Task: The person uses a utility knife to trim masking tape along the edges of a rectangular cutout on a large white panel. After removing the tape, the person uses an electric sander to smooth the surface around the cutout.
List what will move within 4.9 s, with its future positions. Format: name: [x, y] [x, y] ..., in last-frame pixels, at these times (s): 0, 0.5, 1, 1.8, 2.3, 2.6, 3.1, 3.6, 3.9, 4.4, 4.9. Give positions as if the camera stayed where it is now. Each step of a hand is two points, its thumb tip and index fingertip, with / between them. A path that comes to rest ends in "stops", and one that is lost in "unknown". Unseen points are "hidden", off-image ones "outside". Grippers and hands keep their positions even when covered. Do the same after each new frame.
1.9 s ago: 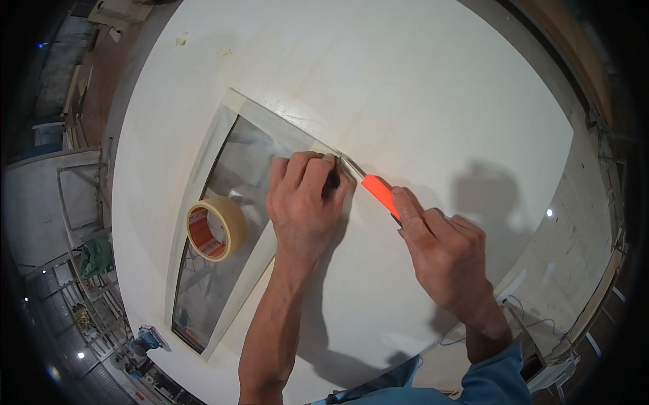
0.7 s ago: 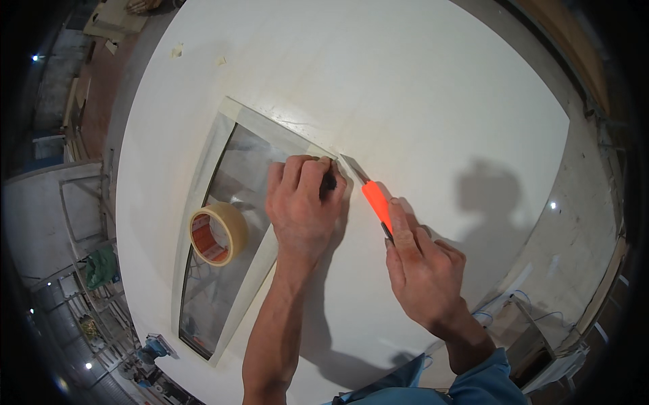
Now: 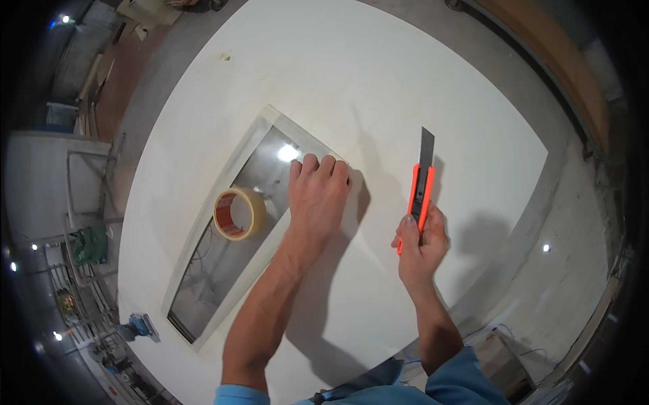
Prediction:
orange utility knife: [420, 192] [437, 184] [272, 305] [212, 340] [208, 340] [209, 340] [208, 341] [211, 341] [210, 339] [209, 340] [214, 335]
left hand: [339, 181]/[337, 181] [261, 287]/[258, 287] [218, 354]/[214, 352] [221, 351]/[209, 347] stops
right hand: [408, 217]/[415, 196] [426, 195]/[432, 183] [287, 313]/[261, 298] [223, 340]/[203, 337] [218, 341]/[199, 338] [220, 341]/[199, 338] [218, 342]/[199, 339] [221, 340]/[202, 340] [220, 339]/[201, 339] [218, 340]/[200, 338] [223, 335]/[204, 333]

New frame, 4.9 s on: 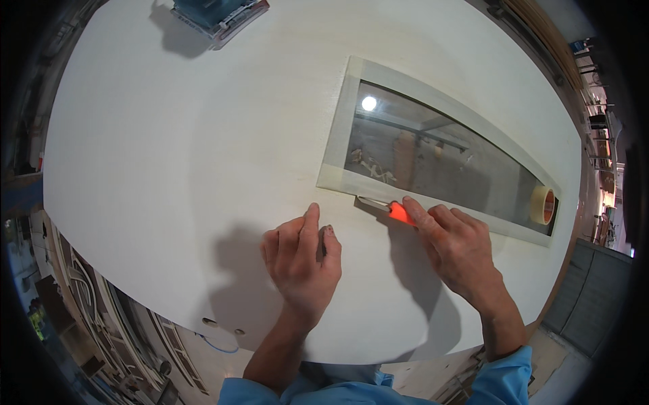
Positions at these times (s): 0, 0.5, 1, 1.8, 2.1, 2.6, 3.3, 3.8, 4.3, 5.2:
orange utility knife: [404, 215] [425, 220] [466, 233] [507, 244] [518, 245] [529, 250] [543, 255] [544, 263] [533, 251] [535, 248]
left hand: [326, 233]/[318, 206] [313, 231]/[307, 206] [316, 232]/[310, 206] [307, 231]/[301, 210] [298, 228]/[291, 206] [280, 224]/[269, 203] [262, 219]/[251, 198] [257, 217]/[246, 198] [266, 222]/[256, 201] [264, 224]/[254, 203]
right hand: [427, 235]/[405, 197] [445, 239]/[428, 206] [478, 249]/[470, 220] [514, 255]/[513, 236] [524, 255]/[524, 238] [534, 258]/[535, 243] [547, 262]/[547, 249] [545, 268]/[548, 255] [537, 256]/[537, 243] [541, 254]/[539, 241]

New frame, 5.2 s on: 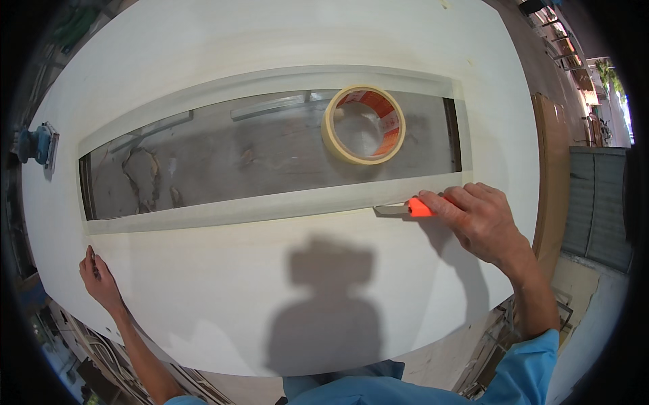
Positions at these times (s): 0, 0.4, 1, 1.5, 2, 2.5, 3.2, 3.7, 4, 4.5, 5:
orange utility knife: [423, 207] [455, 205] [489, 201] [519, 205] [246, 287] [119, 321] [113, 283] [121, 275] stops
left hand: [95, 257]/[90, 246] [94, 256]/[89, 246] [92, 254]/[87, 245] [102, 257]/[96, 248] [171, 272]/[175, 254] [91, 294]/[100, 285] [98, 281]/[88, 273] [97, 287]/[89, 280] [97, 279]/[89, 271] [97, 266]/[91, 258] [104, 256]/[100, 248]
right hand: [448, 211]/[423, 192] [475, 208]/[456, 190] [504, 208]/[492, 192] [524, 216]/[523, 200] [240, 297]/[228, 267] [113, 318]/[115, 311] [120, 291]/[107, 275] [125, 279]/[114, 264] stops

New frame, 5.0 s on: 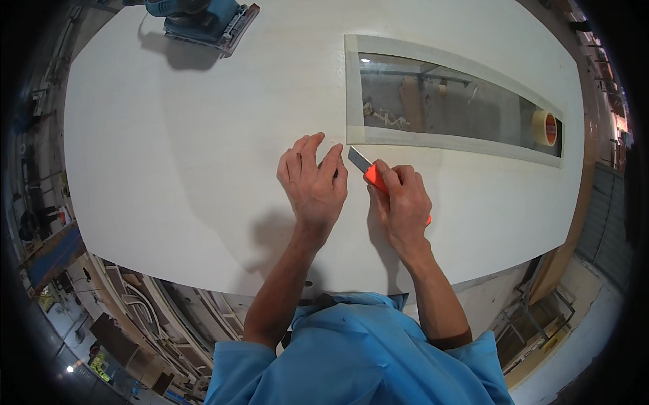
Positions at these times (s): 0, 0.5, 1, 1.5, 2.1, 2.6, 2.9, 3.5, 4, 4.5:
orange utility knife: [381, 180] [380, 180] [379, 179] [381, 179] [383, 181] [415, 183] [411, 183] [409, 181] [411, 182] [449, 185]
thin strip of masking tape: hidden hidden hidden hidden hidden hidden hidden hidden [369, 156] [433, 170]
left hand: [334, 161]/[337, 148] [336, 161]/[339, 146] [335, 161]/[339, 146] [335, 161]/[338, 147] [334, 159]/[336, 146] [336, 155]/[337, 148] [322, 163]/[328, 161] [331, 155]/[334, 157] [349, 166]/[353, 162] [440, 214]/[446, 210]
right hand: [372, 188]/[379, 163] [370, 187]/[380, 162] [370, 188]/[378, 164] [369, 188]/[377, 164] [374, 190]/[379, 166] [405, 188]/[416, 172] [403, 183]/[413, 169] [400, 182]/[410, 171] [403, 180]/[413, 169] [443, 167]/[435, 170]

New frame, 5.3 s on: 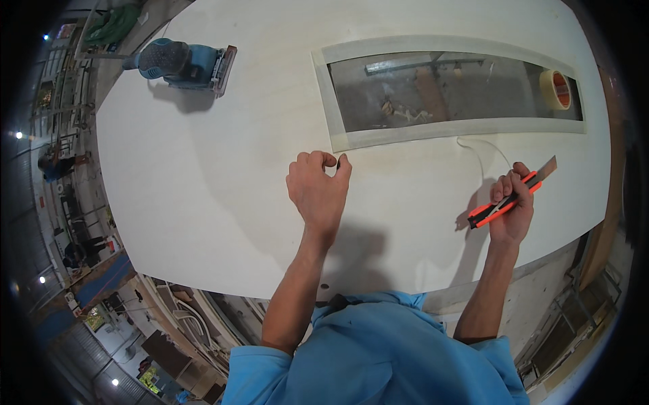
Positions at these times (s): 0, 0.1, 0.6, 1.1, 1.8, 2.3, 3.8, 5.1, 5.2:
orange utility knife: [510, 198] [505, 195] [507, 192] [482, 192] [396, 180] [379, 187] [396, 156] [382, 207] [380, 208]
thin strip of masking tape: [491, 148] [488, 143] [485, 149] [472, 155] [426, 157] [397, 154] stops
left hand: [342, 160]/[332, 164] [339, 159]/[329, 165] [334, 160]/[326, 165] [334, 159]/[325, 165] [326, 163]/[325, 157] [327, 163]/[324, 157] stops
right hand: [517, 175]/[513, 163] [508, 174]/[504, 163] [496, 190]/[495, 181] [474, 190]/[474, 178] [382, 182]/[393, 174] [375, 194]/[379, 182] [391, 161]/[367, 151] [375, 191]/[372, 177] [370, 190]/[370, 181]

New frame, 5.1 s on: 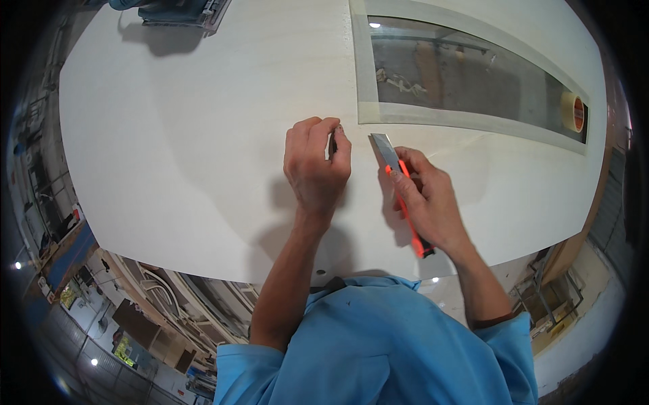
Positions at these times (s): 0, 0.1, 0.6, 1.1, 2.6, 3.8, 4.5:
orange utility knife: [403, 192] [399, 193] [396, 188] [402, 186] [391, 184] [395, 173] [389, 176]
right hand: [399, 174]/[393, 156] [393, 172]/[389, 160] [390, 162]/[389, 158] [395, 161]/[394, 152] [380, 176]/[386, 148] [387, 166]/[392, 140] [379, 168]/[387, 141]

